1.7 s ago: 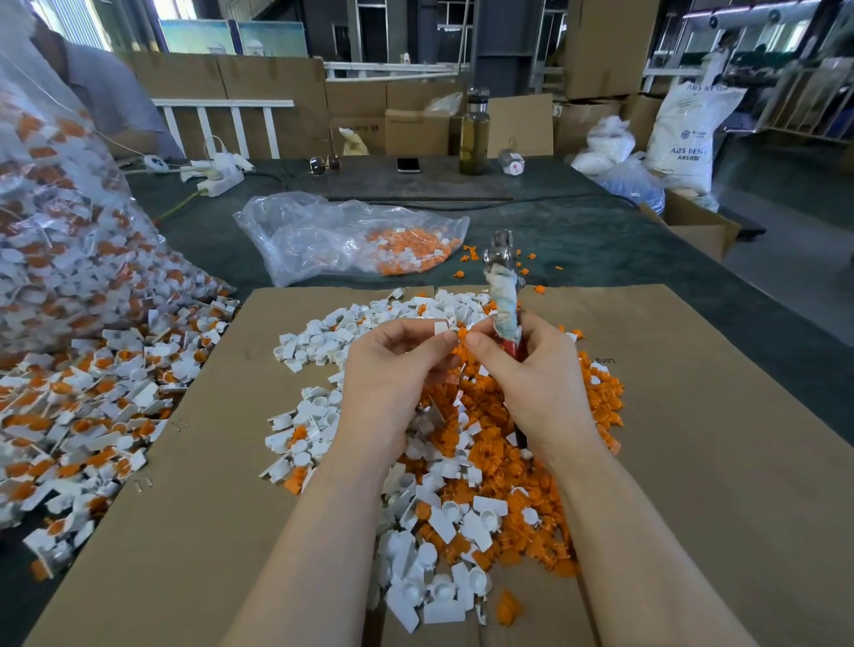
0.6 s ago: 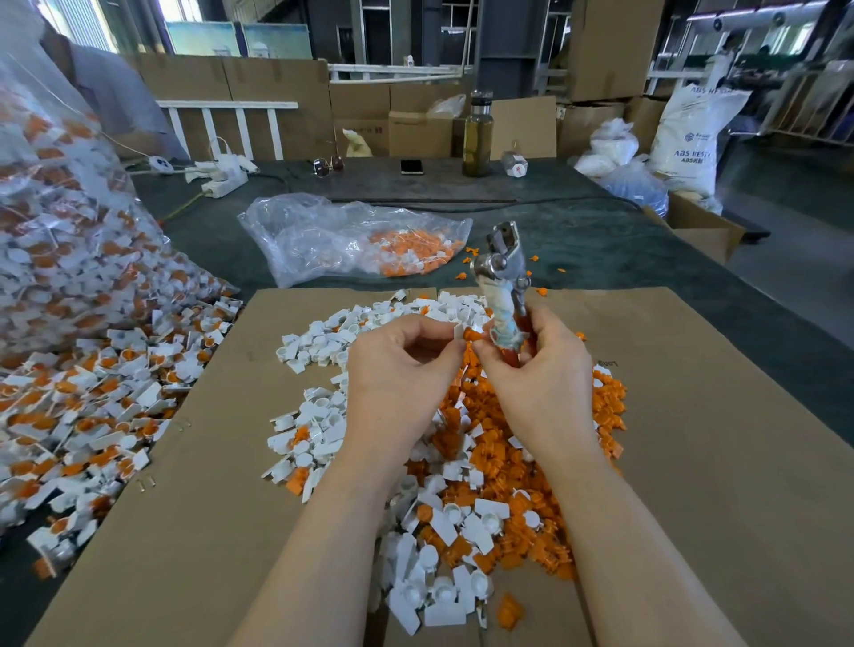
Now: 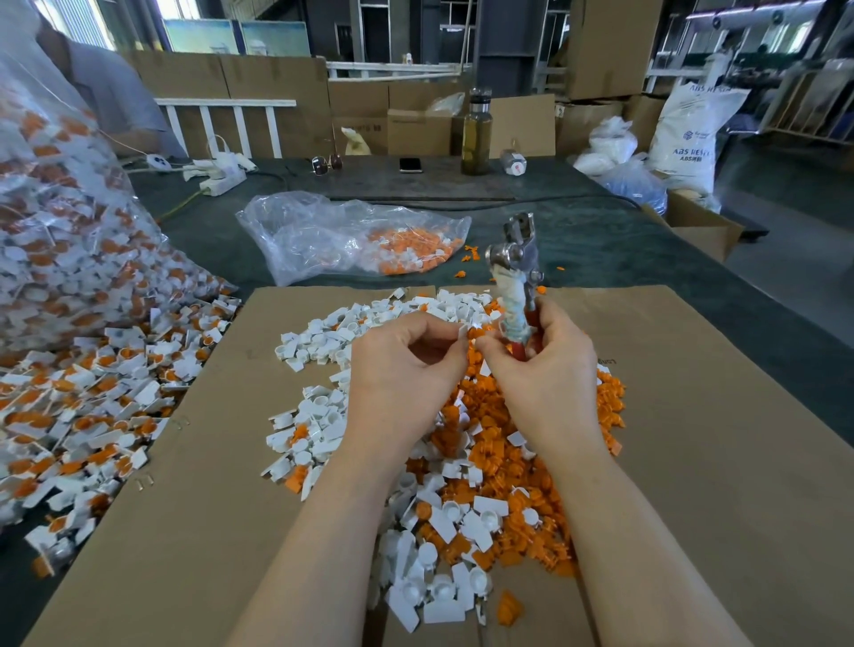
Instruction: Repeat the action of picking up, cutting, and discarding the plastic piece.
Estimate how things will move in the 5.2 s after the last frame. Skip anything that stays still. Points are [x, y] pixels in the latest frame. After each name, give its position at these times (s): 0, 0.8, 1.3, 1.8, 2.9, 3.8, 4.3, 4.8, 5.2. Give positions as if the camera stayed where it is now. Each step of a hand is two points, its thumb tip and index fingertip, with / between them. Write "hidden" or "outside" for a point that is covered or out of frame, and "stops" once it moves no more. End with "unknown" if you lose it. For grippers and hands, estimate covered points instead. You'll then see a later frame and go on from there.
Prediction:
pliers with taped red handles: [514, 287] [495, 291] [458, 333] [449, 338] [493, 328] [446, 364] [490, 308] [507, 296] [512, 292]
small white plastic piece: [462, 330] [432, 316] [399, 302] [400, 302] hidden hidden hidden hidden hidden
small orange plastic piece: [472, 334] [445, 320] [415, 304] [413, 305] hidden hidden hidden hidden hidden
small white plastic piece: hidden hidden hidden hidden hidden hidden [397, 322] [438, 323] [447, 325]
left hand: [468, 335]/[474, 336] [440, 320]/[435, 319] [409, 309]/[408, 306] [408, 308]/[410, 307] [209, 365]/[208, 345] [344, 369]/[342, 371] [404, 325]/[401, 320] [447, 332]/[440, 324] [455, 331]/[443, 331]
right hand: [478, 335]/[495, 319] [476, 343]/[475, 324] [454, 396]/[452, 376] [459, 392]/[448, 389] [490, 360]/[505, 377] [463, 394]/[468, 385] [475, 349]/[485, 347] [476, 333]/[484, 318] [475, 326]/[484, 322]

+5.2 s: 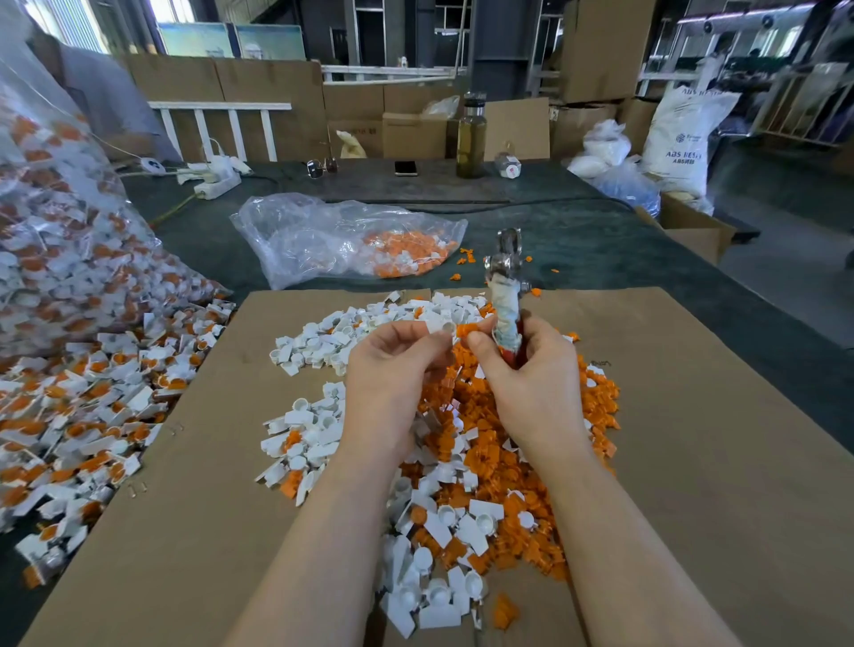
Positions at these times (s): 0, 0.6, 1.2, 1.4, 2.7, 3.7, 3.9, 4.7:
pliers with taped red handles: [506, 295] [509, 296] [494, 296] [489, 298] [495, 294] [441, 345] [441, 345] [497, 328]
small white plastic piece: [442, 328] [455, 326] [455, 327] [451, 327] [441, 324] [391, 309] [392, 309] hidden
small orange plastic piece: [464, 331] [472, 324] [471, 327] [466, 328] [456, 325] [406, 308] [407, 310] hidden
left hand: [449, 334]/[437, 334] [464, 337]/[458, 334] [465, 334]/[459, 333] [463, 328]/[452, 334] [449, 325]/[442, 332] [402, 314]/[403, 321] [403, 315]/[403, 323] [207, 367]/[195, 339]
right hand: [469, 329]/[478, 325] [476, 326]/[488, 317] [468, 333]/[480, 319] [469, 341]/[475, 331] [466, 329]/[472, 330] [441, 394]/[437, 394] [448, 395]/[438, 397] [493, 361]/[509, 376]

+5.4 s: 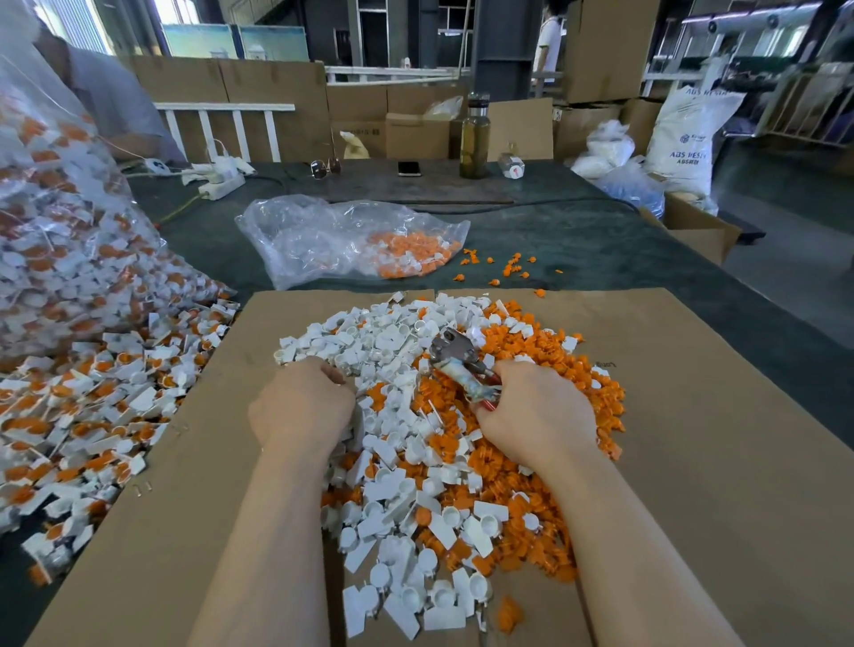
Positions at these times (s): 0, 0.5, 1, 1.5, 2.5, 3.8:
pliers with taped red handles: [463, 368] [460, 366] [457, 367] [509, 300] [507, 301] [491, 301]
small white plastic piece: hidden [358, 343] [393, 332] [443, 339] [452, 329] [459, 329]
left hand: [337, 382]/[343, 381] [394, 335]/[377, 331] [419, 334]/[412, 318] [452, 347]/[450, 340] [460, 335]/[453, 326] [469, 331]/[462, 328]
right hand: [473, 395]/[490, 388] [476, 394]/[490, 390] [473, 396]/[489, 387] [478, 332]/[488, 346] [474, 333]/[488, 324] [477, 345]/[483, 341]

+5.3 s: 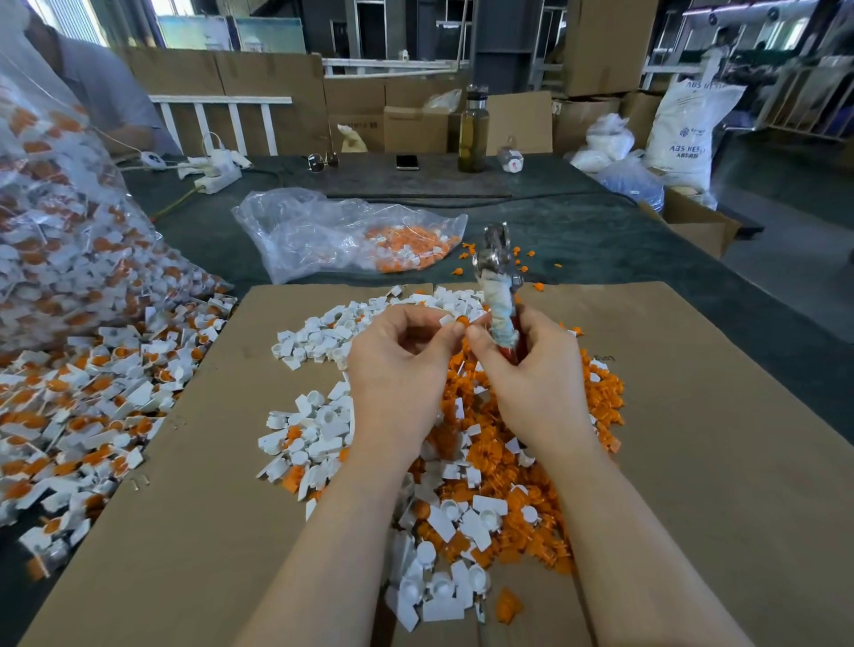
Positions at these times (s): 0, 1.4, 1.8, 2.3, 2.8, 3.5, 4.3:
pliers with taped red handles: [498, 289] [454, 339] [452, 341] [465, 325] [480, 321] [431, 327] [461, 335]
small white plastic piece: [447, 320] [404, 307] [400, 308] [273, 320] hidden hidden hidden
small orange plastic piece: [462, 321] [417, 309] [415, 309] [262, 314] hidden hidden hidden
left hand: [456, 322]/[449, 321] [413, 315]/[411, 312] [411, 313]/[410, 311] [270, 319]/[275, 319] [206, 346]/[211, 340] [467, 364]/[456, 333] [323, 354]/[289, 349]
right hand: [468, 324]/[473, 320] [446, 391]/[447, 381] [462, 390]/[451, 386] [460, 368]/[464, 358] [475, 360]/[482, 358] [452, 390]/[455, 324] [472, 368]/[488, 376]

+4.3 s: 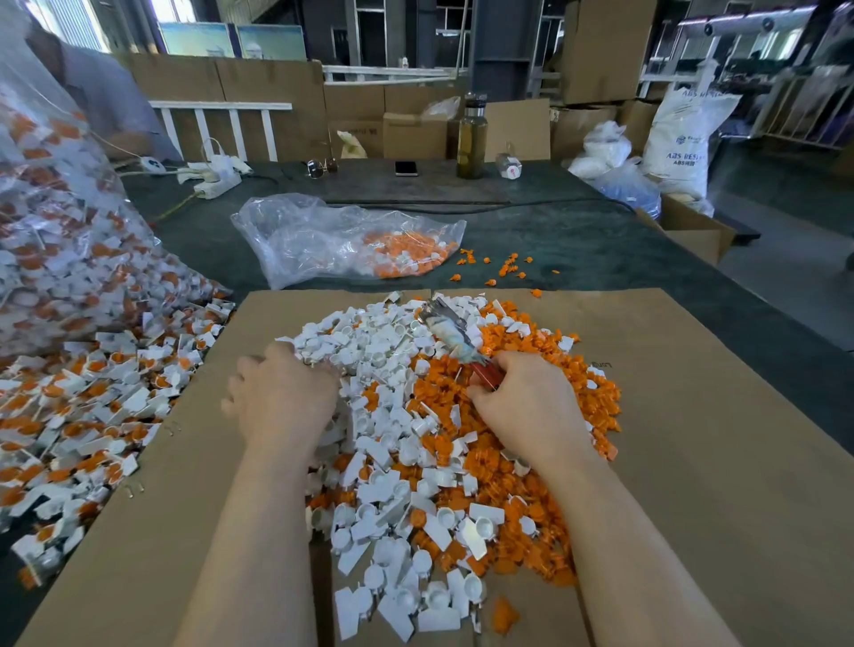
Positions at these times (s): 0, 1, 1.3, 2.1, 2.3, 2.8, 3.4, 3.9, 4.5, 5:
pliers with taped red handles: [458, 341] [447, 344] [476, 300] [502, 286] [507, 281] [518, 275] [504, 278] [481, 286] stops
small white plastic piece: hidden hidden hidden [425, 345] [433, 345] [419, 330] [438, 334] [449, 329] [453, 333] [453, 335]
left hand: [320, 360]/[286, 355] [371, 367]/[368, 377] [385, 338]/[388, 333] [432, 355]/[426, 329] [442, 359]/[444, 335] [431, 332]/[423, 313] [447, 346]/[439, 331] [452, 336]/[447, 332] [459, 338]/[455, 332] [459, 340]/[457, 335]
right hand: [469, 375]/[485, 383] [461, 370]/[471, 371] [465, 357]/[470, 352] [454, 350]/[471, 337] [456, 346]/[474, 336] [470, 336]/[479, 321] [467, 333]/[477, 323] [468, 330]/[479, 335] [465, 334]/[475, 339] [462, 336]/[470, 332]

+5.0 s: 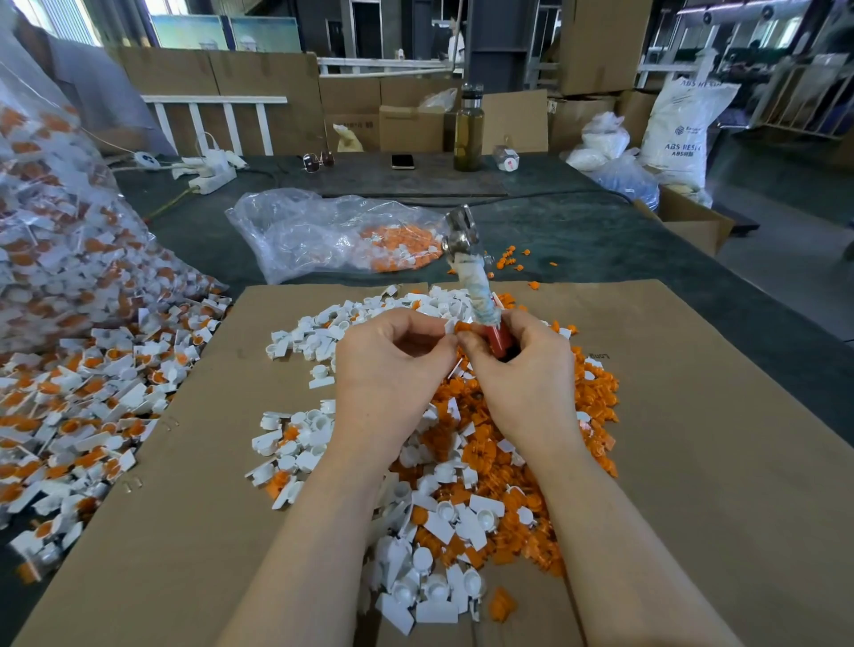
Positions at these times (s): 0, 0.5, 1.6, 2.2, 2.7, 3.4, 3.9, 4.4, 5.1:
pliers with taped red handles: [474, 277] [468, 282] [432, 333] [434, 323] [486, 313] [431, 348] [433, 344] [485, 279] [492, 274]
small white plastic piece: [450, 327] [422, 317] [368, 299] [319, 303] hidden hidden hidden hidden hidden
small orange plastic piece: [462, 328] [434, 320] [385, 298] [331, 295] hidden hidden hidden hidden hidden
small white plastic piece: hidden hidden hidden hidden hidden hidden hidden [393, 316] [443, 321]
left hand: [456, 332]/[454, 326] [426, 317]/[421, 320] [380, 303]/[380, 301] [331, 303]/[336, 302] [180, 378]/[189, 362] [288, 370]/[292, 351] [323, 353]/[314, 338] [420, 316]/[407, 300] [451, 332]/[444, 321]
right hand: [459, 327]/[467, 323] [456, 350]/[451, 341] [455, 394]/[442, 382] [454, 379]/[446, 377] [486, 347]/[494, 367] [452, 375]/[470, 379] [456, 370]/[469, 369] [464, 329]/[467, 337] [468, 321]/[470, 322]

